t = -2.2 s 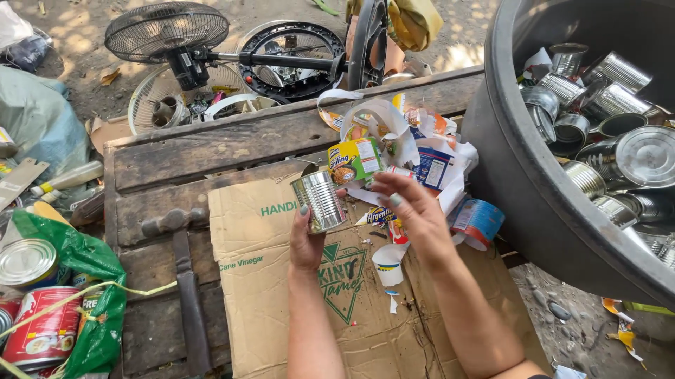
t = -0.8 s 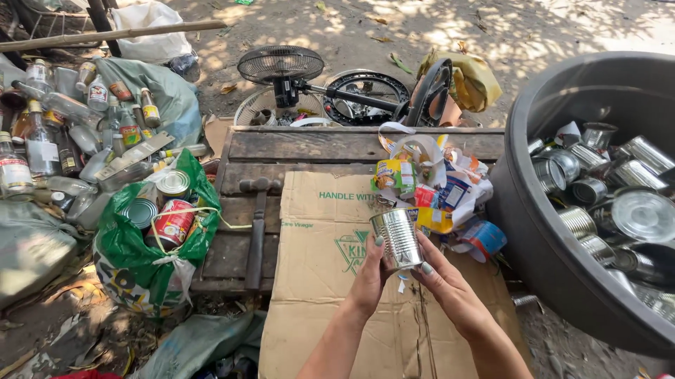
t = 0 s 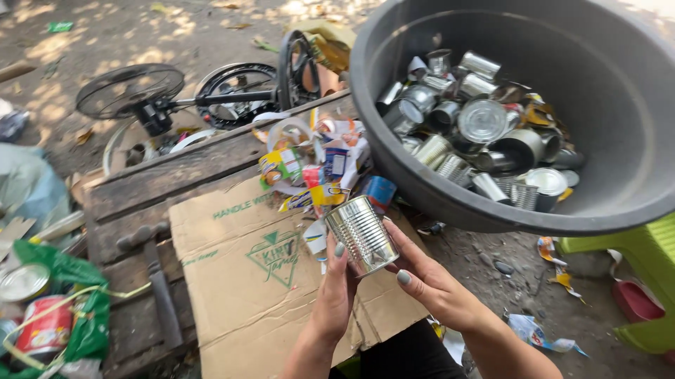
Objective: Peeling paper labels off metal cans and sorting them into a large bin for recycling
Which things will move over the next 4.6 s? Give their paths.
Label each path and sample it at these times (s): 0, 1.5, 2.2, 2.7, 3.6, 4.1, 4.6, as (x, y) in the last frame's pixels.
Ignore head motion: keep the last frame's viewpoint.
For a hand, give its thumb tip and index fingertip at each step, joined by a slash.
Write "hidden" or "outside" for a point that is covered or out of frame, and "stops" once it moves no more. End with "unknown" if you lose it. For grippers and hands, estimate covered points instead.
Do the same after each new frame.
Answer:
bare silver ribbed can: (362, 236) (526, 147) (517, 147) (514, 157) hidden hidden hidden
left hand: (345, 251)/(351, 214) (527, 119)/(504, 128) (518, 127)/(483, 128) (498, 139)/(485, 131) (461, 156)/(506, 147) (238, 351)/(276, 319) outside
right hand: (397, 276)/(383, 226) (544, 173)/(543, 145) (544, 174)/(547, 143) (549, 177)/(545, 148) (559, 189)/(559, 159) unknown

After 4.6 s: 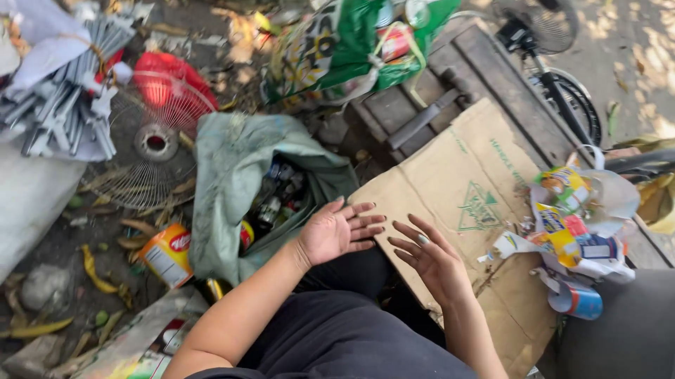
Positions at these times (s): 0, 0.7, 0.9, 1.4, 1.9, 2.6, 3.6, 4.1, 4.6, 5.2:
gray-green woven sack: (258, 189) (258, 189) (258, 189) (258, 189) (273, 181) (263, 180) (280, 184) (267, 159) (269, 173) (268, 174)
left hand: (340, 195)/(371, 202) (258, 164)/(253, 167) (254, 165)/(244, 167) (253, 160)/(237, 158) (315, 217)/(303, 211) (327, 228)/(317, 234) (282, 187)/(277, 189) (234, 89)/(236, 84) (239, 114)/(243, 108) (267, 132)/(268, 136)
right hand: (425, 245)/(413, 215) (319, 189)/(318, 190) (323, 188)/(321, 191) (326, 193)/(323, 196) (327, 195)/(327, 198) (298, 219)/(303, 225) (314, 207)/(314, 199) (319, 190)/(328, 172) (314, 191)/(315, 179) (310, 184)/(313, 175)

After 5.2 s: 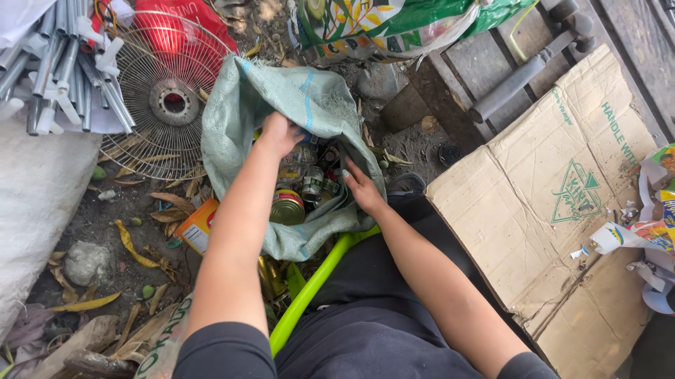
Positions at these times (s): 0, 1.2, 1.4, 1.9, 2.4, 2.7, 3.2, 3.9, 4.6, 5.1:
gray-green woven sack: (290, 153) (290, 160) (290, 165) (291, 169) (278, 170) (272, 164) (270, 98) stops
blue-labeled pull-tab can: hidden hidden hidden hidden hidden (313, 169) (454, 217) (612, 237) (617, 229) (625, 234)
left hand: (292, 103)/(291, 105) (330, 63)/(329, 53) (339, 61)/(335, 48) (348, 93)/(339, 73) (346, 139)/(331, 113) (320, 181)/(299, 157) (425, 212)/(434, 204) (630, 249)/(614, 234) (621, 242)/(621, 219) (628, 221)/(629, 213)
right hand: (343, 172)/(345, 158) (342, 177)/(347, 164) (336, 188)/(342, 174) (331, 200)/(338, 177) (326, 205)/(333, 181) (322, 206)/(333, 182) (485, 267)/(488, 226) (635, 249)/(642, 234) (630, 240)/(647, 231) (645, 247)/(662, 237)

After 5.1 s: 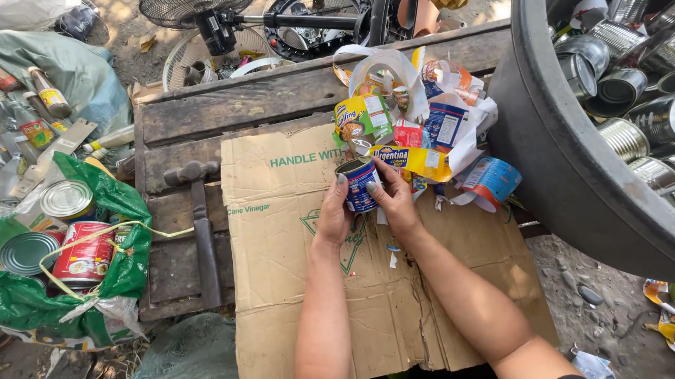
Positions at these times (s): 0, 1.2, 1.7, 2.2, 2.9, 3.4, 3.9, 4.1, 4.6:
left hand: (347, 180)/(350, 164) (376, 197)/(354, 175) (380, 199)/(353, 180) (382, 201)/(354, 180) (383, 202)/(355, 181) (382, 201)/(354, 182) (376, 196)/(350, 181) stops
right hand: (368, 185)/(372, 157) (374, 185)/(375, 169) (378, 183)/(379, 176) (382, 183)/(380, 181) (384, 180)/(382, 181) (377, 180)/(378, 181) stops

